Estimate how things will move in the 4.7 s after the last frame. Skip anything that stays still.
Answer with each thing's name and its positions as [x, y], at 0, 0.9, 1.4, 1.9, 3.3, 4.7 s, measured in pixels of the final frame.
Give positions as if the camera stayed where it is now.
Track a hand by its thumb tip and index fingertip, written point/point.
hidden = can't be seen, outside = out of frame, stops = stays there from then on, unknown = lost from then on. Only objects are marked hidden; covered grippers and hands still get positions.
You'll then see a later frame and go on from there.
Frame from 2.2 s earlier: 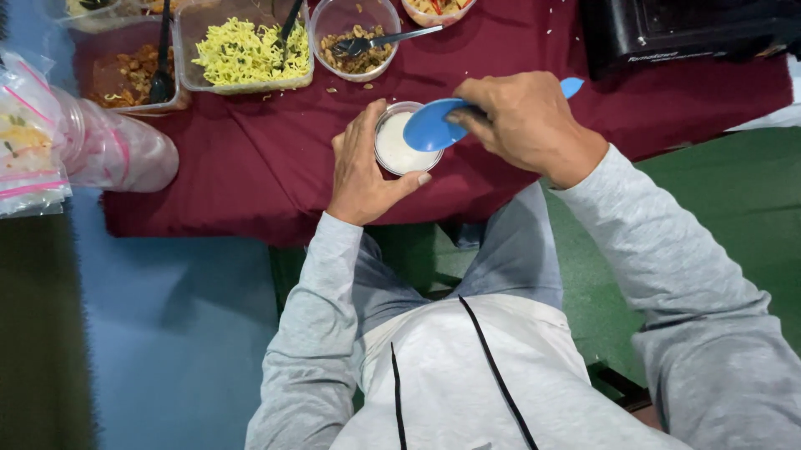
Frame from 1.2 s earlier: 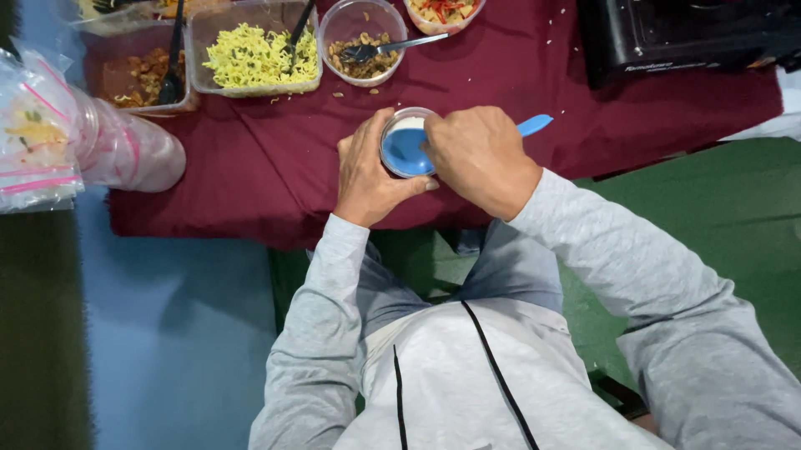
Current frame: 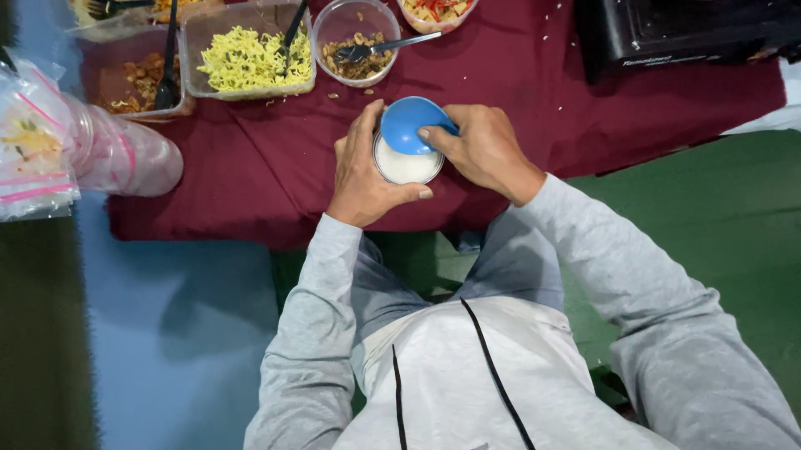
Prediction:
blue plastic rice paddle: [423, 125] [424, 153] [422, 114] [442, 124] [434, 106] [433, 143]
left hand: [431, 199]/[376, 102] [433, 192]/[393, 114] [429, 186]/[376, 101] [423, 182]/[380, 106] [426, 175]/[391, 113] [430, 182]/[389, 112]
right hand: [429, 134]/[435, 133] [434, 139]/[444, 145] [427, 125]/[431, 116] [454, 134]/[462, 137] [440, 111]/[465, 124] [448, 143]/[453, 137]

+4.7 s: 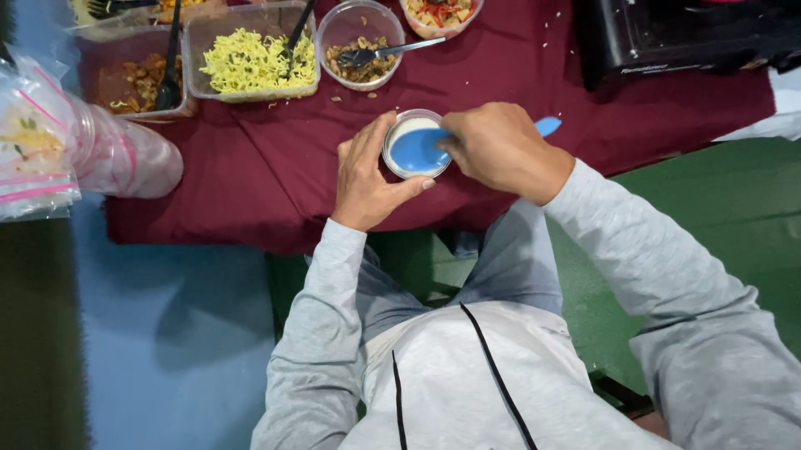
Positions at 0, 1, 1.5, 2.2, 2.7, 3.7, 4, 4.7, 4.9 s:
blue plastic rice paddle: [436, 148] [453, 125] [433, 149] [438, 130] [432, 135] [436, 140] [431, 154] [428, 113] [440, 113]
left hand: [434, 186]/[393, 116] [416, 166]/[369, 106] [434, 189]/[388, 114] [434, 186]/[390, 116] [433, 184]/[389, 116] [437, 199]/[391, 115] [437, 194]/[394, 118] [432, 186]/[384, 107] [413, 179]/[379, 107]
right hand: [450, 148]/[455, 141] [453, 142]/[460, 149] [446, 141]/[458, 144] [453, 129]/[464, 132] [443, 136]/[453, 136] [454, 138]/[456, 135] [445, 145]/[450, 148] [436, 121]/[434, 122] [451, 124]/[452, 133]

